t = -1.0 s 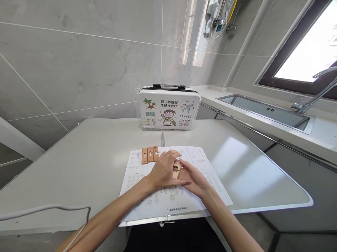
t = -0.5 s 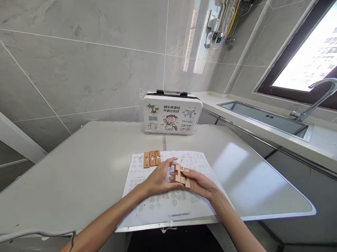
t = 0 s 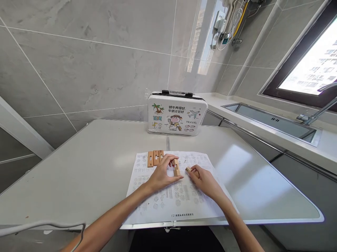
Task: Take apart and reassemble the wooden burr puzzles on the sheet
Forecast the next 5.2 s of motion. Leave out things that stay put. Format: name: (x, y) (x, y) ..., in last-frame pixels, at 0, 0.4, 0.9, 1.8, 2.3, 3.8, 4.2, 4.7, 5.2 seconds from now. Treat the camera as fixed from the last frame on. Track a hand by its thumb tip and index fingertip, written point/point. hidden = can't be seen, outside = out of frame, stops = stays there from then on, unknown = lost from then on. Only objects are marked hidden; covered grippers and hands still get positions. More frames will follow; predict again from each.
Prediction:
light wooden burr puzzle: (176, 169) (180, 176) (181, 178) (182, 178) (182, 178) (183, 179) (183, 178) (184, 174) (180, 169)
light notched wooden piece: (189, 170) (187, 176) (190, 180) (191, 179) (191, 181) hidden hidden hidden hidden
left hand: (184, 179)/(180, 160) (189, 192)/(185, 166) (189, 194)/(187, 170) (189, 193)/(185, 172) (189, 193)/(185, 171) (191, 196)/(186, 173) (190, 193)/(185, 168) (189, 183)/(189, 175) (183, 170)/(185, 171)
right hand: (188, 171)/(190, 175) (188, 177)/(191, 182) (195, 171)/(194, 172) (190, 182)/(190, 171) (197, 176)/(197, 171) (191, 181)/(186, 177) (190, 186)/(187, 181) (190, 184)/(190, 178) (187, 182)/(183, 174)

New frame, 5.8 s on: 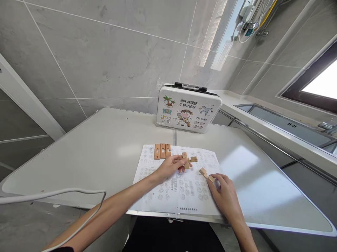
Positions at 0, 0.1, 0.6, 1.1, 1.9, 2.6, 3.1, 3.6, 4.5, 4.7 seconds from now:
light wooden burr puzzle: (186, 161) (186, 161) (191, 168) (190, 174) (191, 174) (191, 180) (189, 180) (213, 158) (214, 152) (215, 152)
reddish wooden cross puzzle: (162, 151) (162, 151) (162, 151) (162, 151) (162, 151) (162, 151) (162, 151) (167, 149) (173, 154) (175, 159)
light notched wooden piece: (207, 176) (206, 176) (200, 171) hidden hidden hidden hidden hidden hidden hidden
left hand: (189, 160)/(189, 165) (189, 159)/(189, 165) (190, 162)/(197, 167) (191, 165)/(199, 170) (196, 188)/(198, 167) (196, 195)/(200, 168) (193, 188)/(200, 168) (177, 160)/(174, 149) (179, 165)/(181, 154) (183, 172)/(187, 158)
right hand: (209, 180)/(209, 177) (209, 180)/(208, 177) (206, 172)/(200, 174) (196, 177)/(195, 181) (195, 172)/(187, 180) (196, 175)/(194, 180) (194, 174)/(201, 187) (216, 154)/(218, 160) (220, 153)/(224, 155) (209, 159)/(210, 158)

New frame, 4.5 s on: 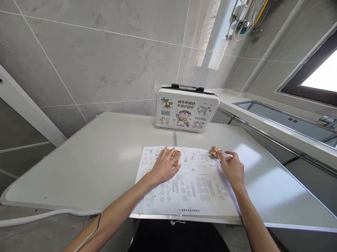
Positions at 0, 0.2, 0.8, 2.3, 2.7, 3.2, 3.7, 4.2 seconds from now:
reddish wooden cross puzzle: (173, 155) (175, 161) (174, 161) (172, 162) (172, 163) (173, 163) (177, 161) (178, 160)
left hand: (180, 166)/(182, 154) (183, 173)/(188, 158) (173, 170)/(177, 154) (166, 152)/(169, 157) (166, 155)/(172, 155) (167, 159)/(174, 156) (170, 163)/(178, 159) (172, 166)/(179, 161)
right hand: (221, 152)/(225, 154) (209, 159)/(210, 158) (180, 171)/(184, 162) (171, 176)/(170, 167) (173, 177)/(170, 168) (174, 176)/(171, 168) (180, 171)/(176, 167) (179, 169)/(179, 169)

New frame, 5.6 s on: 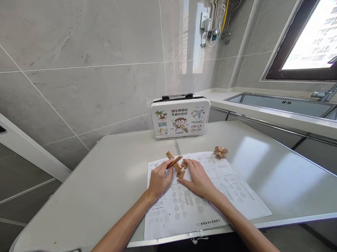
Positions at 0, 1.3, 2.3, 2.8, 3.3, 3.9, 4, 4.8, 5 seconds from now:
reddish wooden cross puzzle: (177, 165) (180, 164) (180, 169) (181, 168) (181, 171) (195, 153) (200, 153) (211, 149) (211, 149)
left hand: (173, 168)/(175, 161) (175, 171)/(180, 165) (183, 181)/(177, 156) (182, 178)/(179, 158) (177, 166)/(179, 161) (173, 163)/(177, 159) (175, 164)/(178, 161) (178, 166)/(180, 165) (181, 169)/(182, 171)
right hand: (180, 179)/(182, 162) (183, 168)/(182, 160) (179, 178)/(179, 167) (182, 171)/(181, 166) (184, 167)/(178, 174) (195, 156)/(192, 160) (198, 155)/(195, 158) (201, 154)/(202, 156) (189, 162)/(189, 165)

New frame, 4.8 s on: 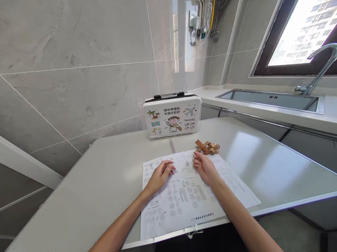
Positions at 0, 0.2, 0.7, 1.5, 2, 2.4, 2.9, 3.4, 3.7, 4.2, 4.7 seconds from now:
left hand: (171, 165)/(174, 164) (174, 168)/(176, 170) (174, 172)/(176, 176) (174, 177)/(176, 180) stops
right hand: (194, 152)/(195, 154) (183, 160)/(182, 163) (179, 164)/(179, 168) stops

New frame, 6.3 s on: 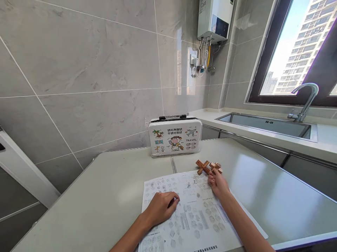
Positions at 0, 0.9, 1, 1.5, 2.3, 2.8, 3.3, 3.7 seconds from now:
light wooden burr puzzle: hidden (164, 178) (165, 179) (168, 179) (167, 180) (167, 182) (169, 185) (168, 181)
left hand: (177, 201)/(180, 203) (168, 181)/(166, 174) (169, 181)/(168, 175) (167, 183)/(171, 175) (167, 181)/(170, 182) (167, 182)/(171, 183) (167, 189)/(174, 181) (171, 184)/(170, 178)

